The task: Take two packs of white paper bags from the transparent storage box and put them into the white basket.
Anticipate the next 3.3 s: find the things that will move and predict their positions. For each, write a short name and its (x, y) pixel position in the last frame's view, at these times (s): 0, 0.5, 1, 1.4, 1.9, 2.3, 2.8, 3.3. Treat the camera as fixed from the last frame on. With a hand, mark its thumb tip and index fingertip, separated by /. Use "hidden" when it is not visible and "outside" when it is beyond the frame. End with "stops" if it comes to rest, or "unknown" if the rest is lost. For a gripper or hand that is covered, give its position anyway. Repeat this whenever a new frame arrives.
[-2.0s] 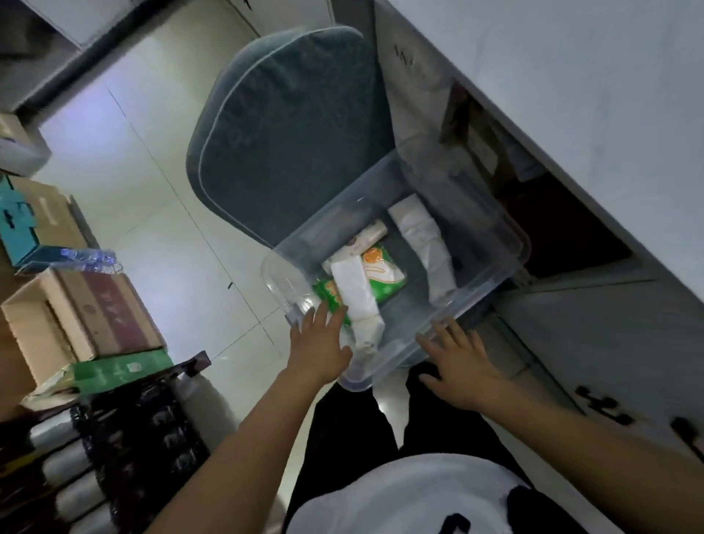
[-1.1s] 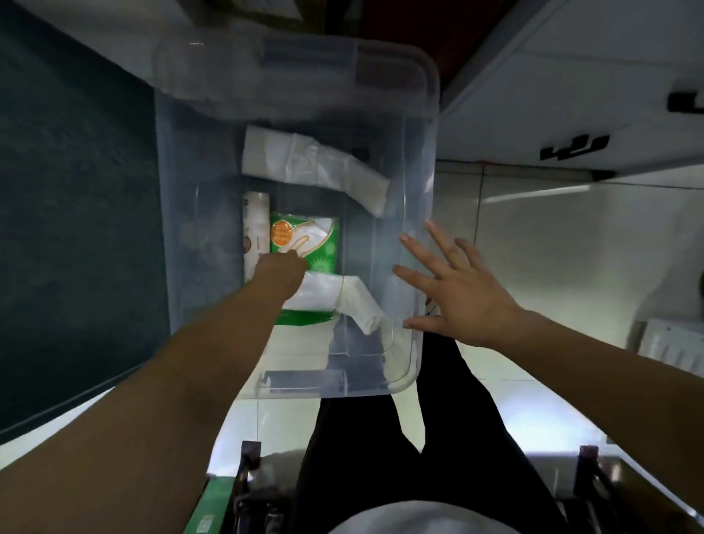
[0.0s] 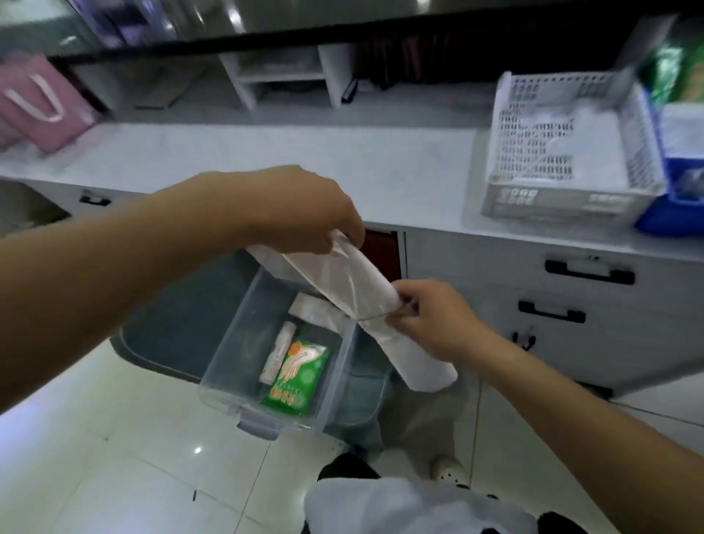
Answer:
pack of white paper bags: (368, 303) (573, 259) (568, 140) (542, 99) (522, 132) (523, 134) (525, 131) (538, 106)
left hand: (331, 244)/(358, 247) (524, 209)/(501, 197) (554, 88)/(550, 71) (531, 72)/(528, 60) (503, 100)/(493, 88) (498, 131)/(505, 121) (493, 136)/(495, 131) (503, 134)/(472, 122)
right hand: (386, 318)/(378, 306) (581, 277)/(563, 249) (577, 157)/(573, 132) (554, 130)/(563, 90) (538, 170)/(529, 139) (522, 174)/(518, 125) (513, 178)/(514, 128) (512, 140)/(510, 119)

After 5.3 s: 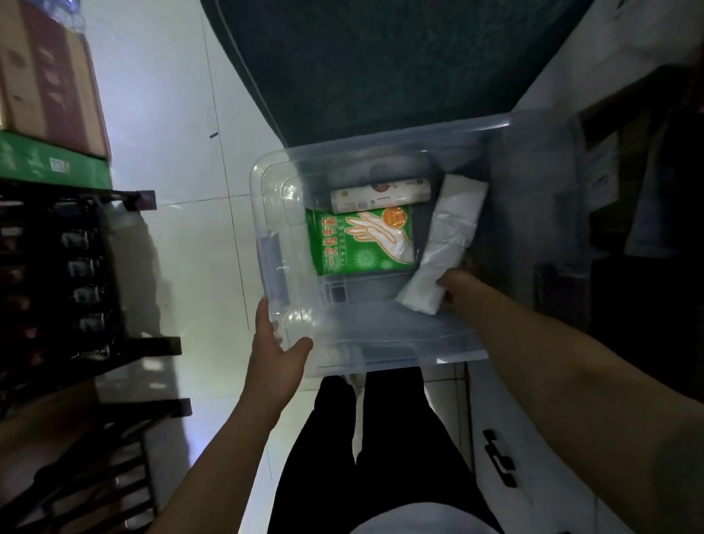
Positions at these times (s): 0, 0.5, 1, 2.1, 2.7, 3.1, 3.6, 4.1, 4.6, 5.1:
pack of white paper bags: (445, 242) (425, 286) (358, 466) hidden outside outside outside outside stops
left hand: (308, 335)/(266, 294) (315, 333)/(308, 300) (371, 457)/(387, 426) unknown
right hand: (440, 282)/(442, 280) (439, 321)/(430, 293) outside outside outside outside outside outside outside outside

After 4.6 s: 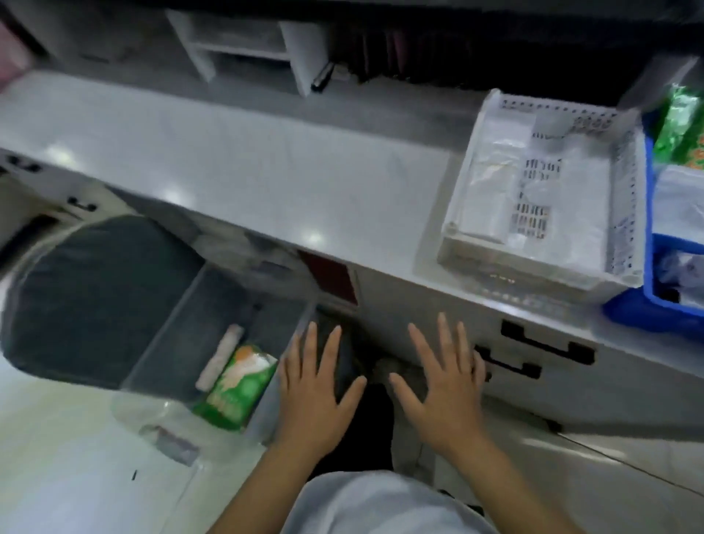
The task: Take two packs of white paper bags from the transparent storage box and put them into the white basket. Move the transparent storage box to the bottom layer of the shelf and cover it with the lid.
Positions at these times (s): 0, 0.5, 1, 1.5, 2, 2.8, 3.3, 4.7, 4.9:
transparent storage box: (215, 369) (215, 369) (202, 368) (199, 383) (175, 437) (254, 480) outside outside outside
left hand: (364, 371)/(335, 321) (190, 474)/(160, 465) (143, 446)/(147, 448) (115, 480)/(125, 463) outside (99, 467)/(120, 465) outside/(329, 532) outside outside
right hand: (396, 369)/(416, 320) (295, 453)/(306, 395) (238, 463)/(265, 414) (213, 398)/(245, 363) (202, 313)/(218, 337) (370, 457)/(356, 484) outside outside outside

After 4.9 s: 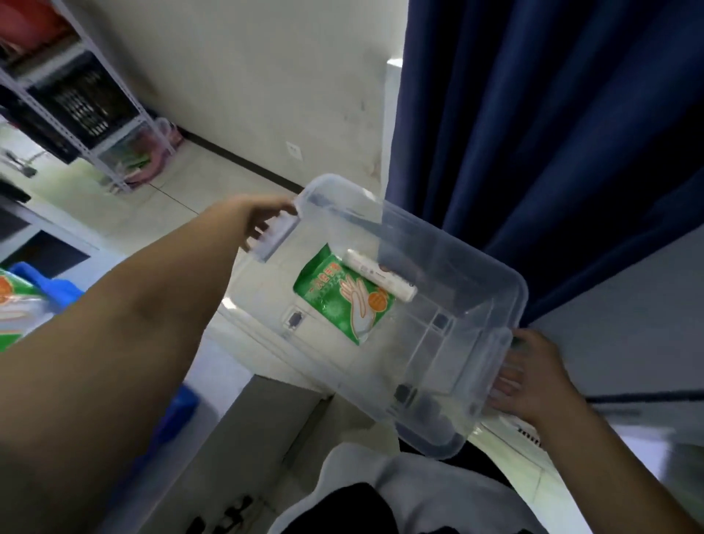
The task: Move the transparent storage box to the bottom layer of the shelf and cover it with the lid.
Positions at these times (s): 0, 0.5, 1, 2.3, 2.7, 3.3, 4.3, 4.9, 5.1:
transparent storage box: (376, 314) (256, 201) (193, 143) outside outside outside outside (14, 173) (14, 174)
left hand: (300, 218)/(285, 227) (141, 130)/(129, 149) (77, 119)/(82, 128) outside outside outside outside outside outside
right hand: (491, 331)/(494, 349) (339, 142)/(335, 175) (241, 48)/(244, 84) outside outside outside outside (10, 159)/(21, 174) (11, 161)/(22, 175)

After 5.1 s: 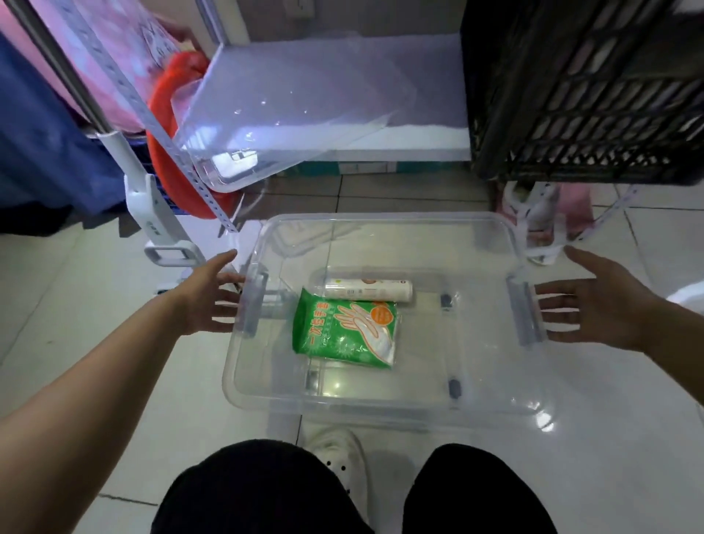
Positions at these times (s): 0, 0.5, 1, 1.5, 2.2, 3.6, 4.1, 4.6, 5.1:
transparent storage box: (387, 317) (386, 338) stops
transparent box lid: (288, 110) (294, 106) (293, 114) (322, 83) (367, 254) (388, 312) (401, 315) (398, 319) (374, 316)
left hand: (239, 254)/(254, 285) (281, 198)/(268, 154) (256, 185)/(253, 174) (123, 54)/outside (252, 108)/(240, 72) (252, 296)/(243, 300) (257, 300)/(240, 296) (267, 292)/(244, 291) (379, 335)/(366, 283)
right hand: (560, 252)/(531, 294) (484, 324)/(505, 275) (476, 333)/(495, 290) (471, 201)/(534, 154) (569, 180)/(567, 184) (343, 338)/(350, 283) (339, 339)/(350, 287) (339, 338)/(351, 289) (446, 318)/(467, 261)

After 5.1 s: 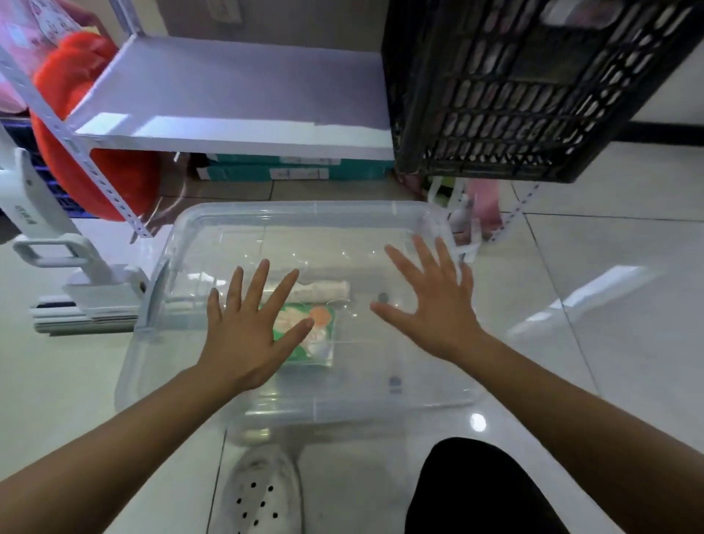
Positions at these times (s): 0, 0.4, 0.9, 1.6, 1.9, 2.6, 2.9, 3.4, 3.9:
transparent storage box: (303, 325) (303, 325) (303, 325) (303, 325) (320, 337) (172, 327) (124, 94) (169, 80) (144, 132)
transparent box lid: (303, 308) (301, 312) (302, 314) (321, 302) (321, 303) (230, 208) (197, 50) (208, 26) (211, 86)
left hand: (305, 321)/(292, 269) (314, 334)/(306, 288) (314, 334)/(304, 287) (145, 379)/(101, 354) (144, 392)/(156, 373) outside outside outside outside
right hand: (374, 298)/(392, 242) (447, 263)/(465, 271) (435, 279)/(456, 276) (474, 357)/(479, 353) (474, 362)/(464, 343) (471, 230)/(452, 224) (469, 91)/(435, 94) (429, 15)/(406, 39) (398, 85)/(391, 89)

